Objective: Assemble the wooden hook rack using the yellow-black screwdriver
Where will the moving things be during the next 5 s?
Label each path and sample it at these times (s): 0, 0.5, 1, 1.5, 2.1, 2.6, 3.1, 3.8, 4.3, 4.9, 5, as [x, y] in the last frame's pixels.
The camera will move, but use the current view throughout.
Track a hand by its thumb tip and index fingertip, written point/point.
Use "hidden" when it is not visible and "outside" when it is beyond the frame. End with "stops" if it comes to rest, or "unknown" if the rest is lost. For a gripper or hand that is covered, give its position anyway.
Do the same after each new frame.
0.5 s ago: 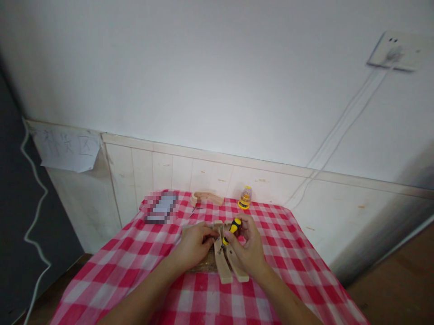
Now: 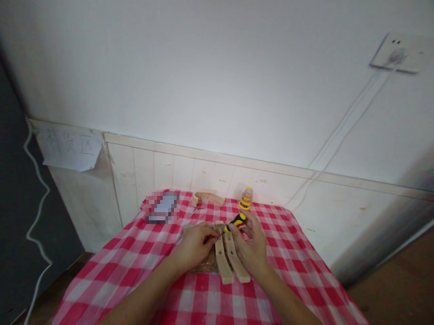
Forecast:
yellow-black screwdriver: [235, 223] [231, 223] [229, 224] [231, 224] [233, 230] [231, 233] [230, 231] [231, 232] [234, 224] [230, 225] [229, 225]
right hand: [232, 223]/[238, 210] [230, 226]/[234, 208] [230, 227]/[229, 211] [228, 226]/[232, 212] [232, 230]/[232, 215] [230, 234]/[228, 218] [227, 233]/[229, 217] [226, 234]/[231, 221] [231, 224]/[236, 210] [230, 228]/[229, 211] [229, 228]/[229, 213]

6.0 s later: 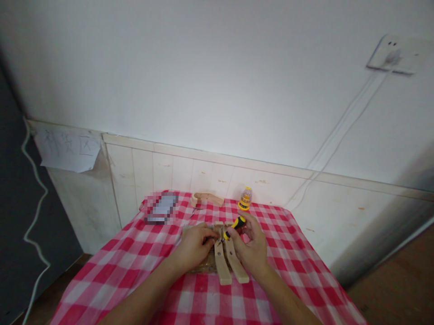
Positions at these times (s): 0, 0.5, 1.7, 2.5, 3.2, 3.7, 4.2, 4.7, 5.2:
yellow-black screwdriver: [235, 227] [234, 231] [232, 233] [229, 234] [229, 233] [231, 232] [232, 224] [230, 225] [228, 225]
right hand: [231, 227]/[235, 213] [230, 229]/[232, 216] [230, 234]/[230, 218] [229, 235]/[225, 218] [228, 234]/[227, 218] [228, 232]/[230, 216] [230, 226]/[233, 213] [229, 228]/[231, 214] [229, 228]/[229, 214]

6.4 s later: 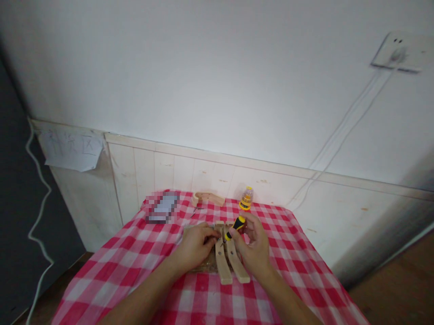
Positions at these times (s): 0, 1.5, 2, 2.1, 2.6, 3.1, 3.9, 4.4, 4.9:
left hand: [214, 238]/[221, 239] [209, 245]/[222, 251] [210, 244]/[222, 250] [210, 244]/[222, 250] [209, 246]/[220, 239] [211, 243]/[219, 239] [211, 243]/[219, 239] [209, 239]/[221, 240] [209, 239]/[220, 241]
right hand: [232, 227]/[237, 215] [227, 234]/[231, 223] [227, 232]/[234, 225] [227, 232]/[235, 225] [235, 222]/[243, 218] [230, 226]/[234, 214] [226, 226]/[230, 215] [230, 227]/[228, 211] [227, 227]/[227, 212]

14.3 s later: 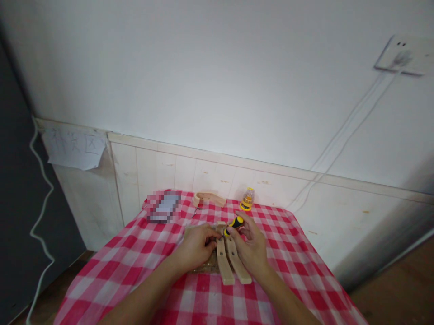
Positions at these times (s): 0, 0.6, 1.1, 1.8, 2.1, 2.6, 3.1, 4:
yellow-black screwdriver: [235, 225] [231, 225] [232, 227] [235, 231] [233, 233] [233, 233] [233, 232] [235, 226]
right hand: [231, 225]/[234, 212] [229, 227]/[229, 214] [227, 228]/[231, 216] [230, 231]/[233, 217] [231, 233]/[231, 217] [229, 233]/[229, 220] [227, 233]/[232, 225] [229, 226]/[233, 214]

